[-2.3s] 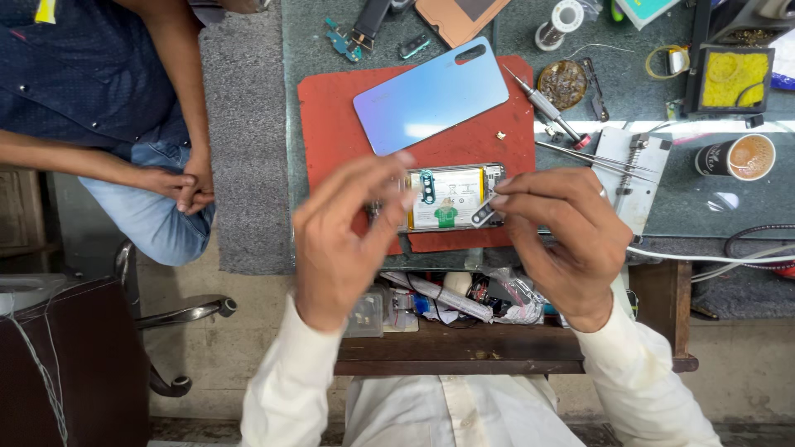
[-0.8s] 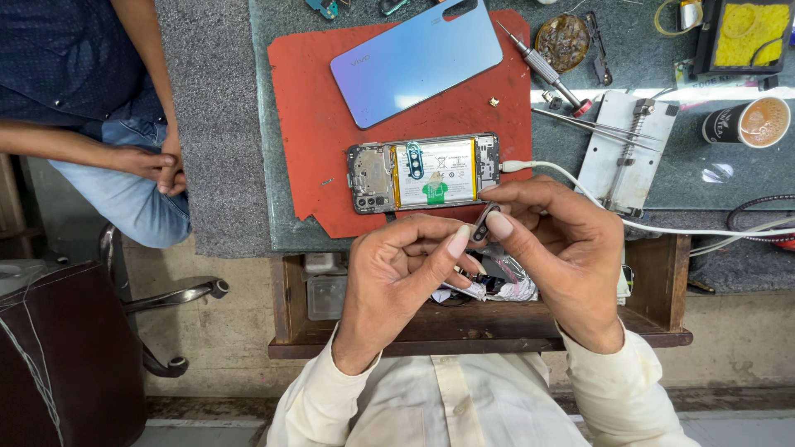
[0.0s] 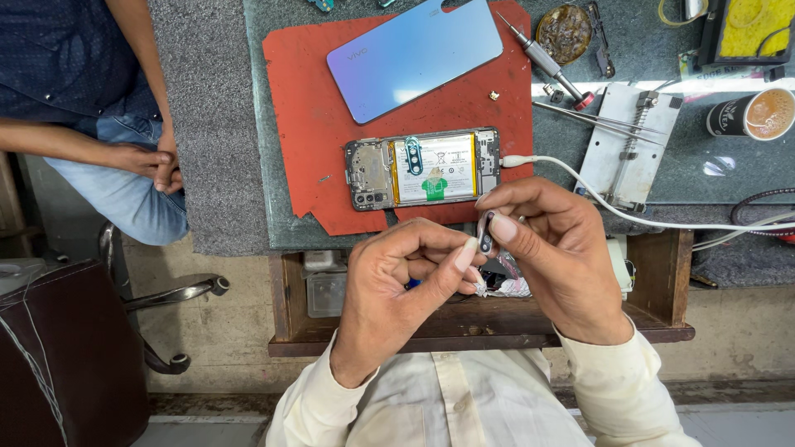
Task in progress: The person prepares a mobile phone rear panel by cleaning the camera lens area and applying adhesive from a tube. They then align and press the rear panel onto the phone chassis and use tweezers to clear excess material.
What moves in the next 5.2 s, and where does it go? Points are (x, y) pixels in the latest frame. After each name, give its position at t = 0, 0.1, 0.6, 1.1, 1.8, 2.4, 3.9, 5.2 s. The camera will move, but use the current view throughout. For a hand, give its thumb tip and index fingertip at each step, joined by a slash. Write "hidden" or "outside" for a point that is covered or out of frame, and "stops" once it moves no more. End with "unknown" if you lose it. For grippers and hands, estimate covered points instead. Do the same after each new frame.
black camera lens glass: (486, 232) (486, 232) (488, 229) (482, 234) (481, 238) (483, 241) (502, 246) (531, 252)
clear oblong backing film: hidden hidden hidden hidden hidden hidden (485, 249) (323, 160)
left hand: (465, 255)/(474, 248) (467, 255)/(473, 248) (466, 259)/(474, 242) (460, 258)/(468, 237) (457, 261)/(465, 244) (463, 262)/(469, 246) (471, 271)/(477, 254) (303, 187)/(299, 174)
right hand: (502, 225)/(489, 204) (501, 225)/(488, 204) (505, 226)/(508, 204) (500, 233)/(517, 217) (491, 245)/(496, 228) (501, 250)/(495, 231) (513, 255)/(517, 239) (554, 251)/(553, 240)

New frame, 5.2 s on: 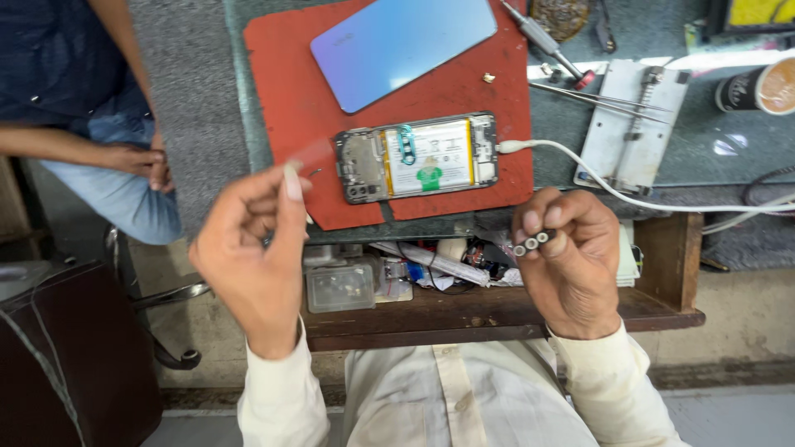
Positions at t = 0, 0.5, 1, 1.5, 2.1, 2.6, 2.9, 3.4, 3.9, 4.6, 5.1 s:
black camera lens glass: (530, 243) (526, 235) (507, 224) (511, 229) (506, 223) (510, 221) (513, 223) (482, 232) (464, 222) hidden hidden
teal camera lens frame: (406, 145) (406, 145) (406, 145) (406, 145) (418, 173) (439, 214) (452, 219) (467, 217) (464, 220) hidden hidden
clear oblong backing film: (312, 154) (285, 95) stops
left hand: (291, 182)/(287, 169) (259, 129)/(251, 116) (392, 179)/(367, 125) (413, 166)/(396, 116) (397, 171)/(392, 158) (422, 213)/(417, 201) (436, 217)/(431, 207) (446, 216)/(445, 205) (446, 223)/(450, 210) (446, 225)/(454, 210) (451, 234)/(456, 214)
right hand: (554, 242)/(553, 231) (551, 236)/(551, 223) (533, 229)/(535, 206) (539, 233)/(537, 212) (534, 229)/(532, 213) (530, 226)/(527, 210) (531, 230)/(525, 215) (493, 236)/(502, 215) (469, 228)/(485, 212) (473, 231)/(489, 213) (468, 232)/(482, 211)

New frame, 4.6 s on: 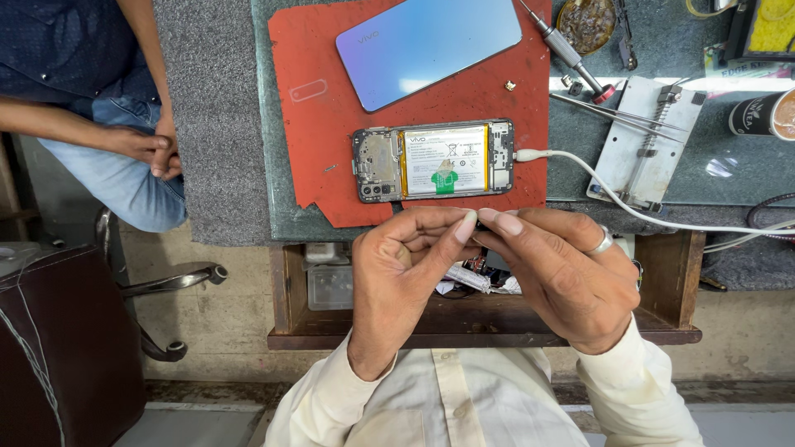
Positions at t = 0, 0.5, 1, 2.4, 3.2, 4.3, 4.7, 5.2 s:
black camera lens glass: hidden hidden (490, 228) (481, 238) hidden (479, 234) (479, 253) (472, 251)
teal camera lens frame: hidden hidden (490, 225) (481, 234) (483, 235) (479, 230) (479, 253) (472, 250)
left hand: (462, 229)/(470, 213) (466, 237)/(472, 218) (458, 233)/(466, 215) (460, 249)/(460, 226) (469, 243)/(468, 229) (456, 236)/(464, 218) (457, 256)/(463, 233) (448, 255)/(443, 223)
right hand: (490, 235)/(512, 218) (485, 236)/(507, 215) (510, 244)/(524, 206) (502, 248)/(499, 227) (493, 248)/(502, 233) (491, 249)/(499, 228) (512, 258)/(511, 253) (491, 258)/(501, 235)

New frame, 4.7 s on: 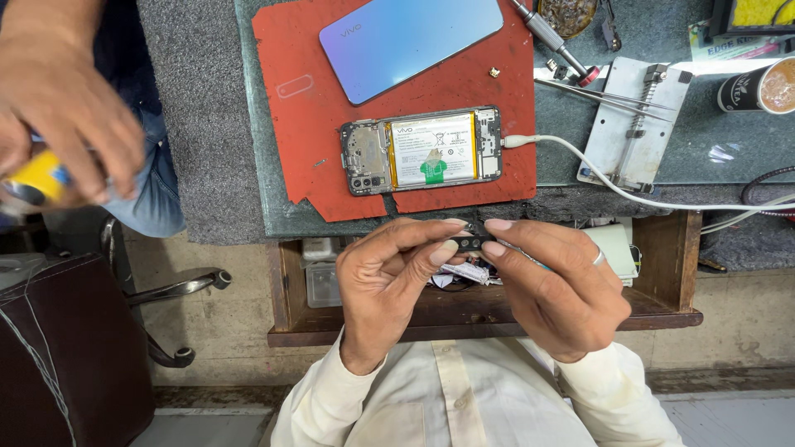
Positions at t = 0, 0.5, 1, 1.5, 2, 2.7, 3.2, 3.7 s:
black camera lens glass: (468, 243) (461, 241) (479, 243) (458, 249) (439, 255) (427, 205) (451, 203) (449, 210)
teal camera lens frame: (468, 243) (461, 241) (476, 244) (456, 250) (438, 256) (423, 206) (449, 203) (447, 211)
yellow adhesive tube: (37, 178) (37, 178) (37, 178) (238, 187) hidden hidden hidden hidden
left hand: (447, 247)/(452, 224) (438, 246)/(432, 216) (456, 248)/(462, 228) (429, 253)/(426, 247) (421, 258)/(421, 242) (401, 216)/(396, 195) (431, 215)/(441, 195) (430, 216)/(430, 206)
right hand: (502, 247)/(499, 242) (481, 248)/(489, 224) (505, 239)/(516, 210) (288, 174)/(237, 140) unknown

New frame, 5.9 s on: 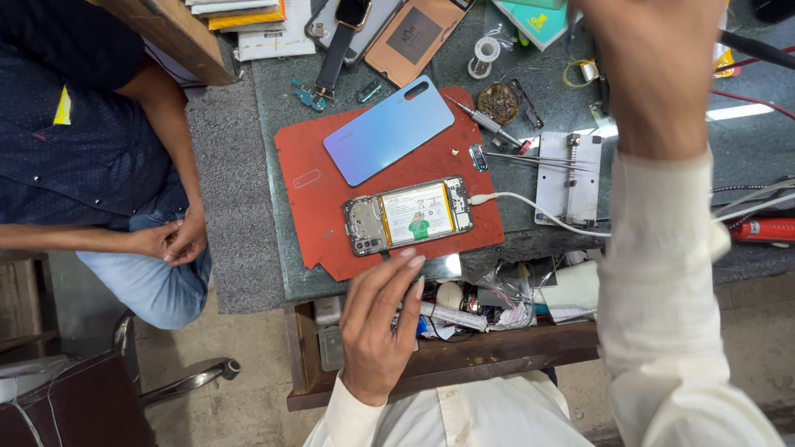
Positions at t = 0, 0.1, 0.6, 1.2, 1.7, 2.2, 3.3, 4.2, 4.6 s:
yellow adhesive tube: hidden (562, 55) (536, 272) (521, 321) (554, 302) (552, 279) (550, 286) (527, 324) (535, 333)
left hand: (417, 283)/(414, 259) (423, 278)/(411, 249) (441, 306)/(428, 282) (420, 288)/(416, 290) (293, 295)/(295, 300) (232, 341)/(242, 354) (278, 342)/(266, 336) (435, 289)/(433, 288) (397, 282)/(401, 288)

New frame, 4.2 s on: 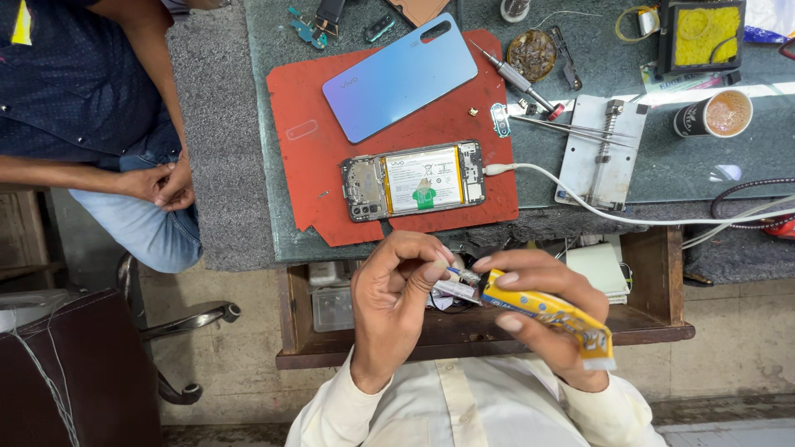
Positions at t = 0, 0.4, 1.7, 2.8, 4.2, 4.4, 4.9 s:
yellow adhesive tube: (542, 309) (549, 320) (554, 311) (561, 290) (464, 261) (472, 248) (493, 240)
left hand: (442, 262)/(439, 261) (400, 252)/(405, 258) (445, 275)/(444, 261) (407, 264)/(416, 281) (467, 253)/(454, 208) (486, 259)/(470, 197) (480, 272)/(472, 261)
right hand: (501, 316)/(506, 281) (505, 322)/(510, 290) (509, 315)/(513, 283) (543, 306)/(533, 247) (479, 304)/(478, 257) (475, 286)/(472, 267) (480, 269)/(470, 274)

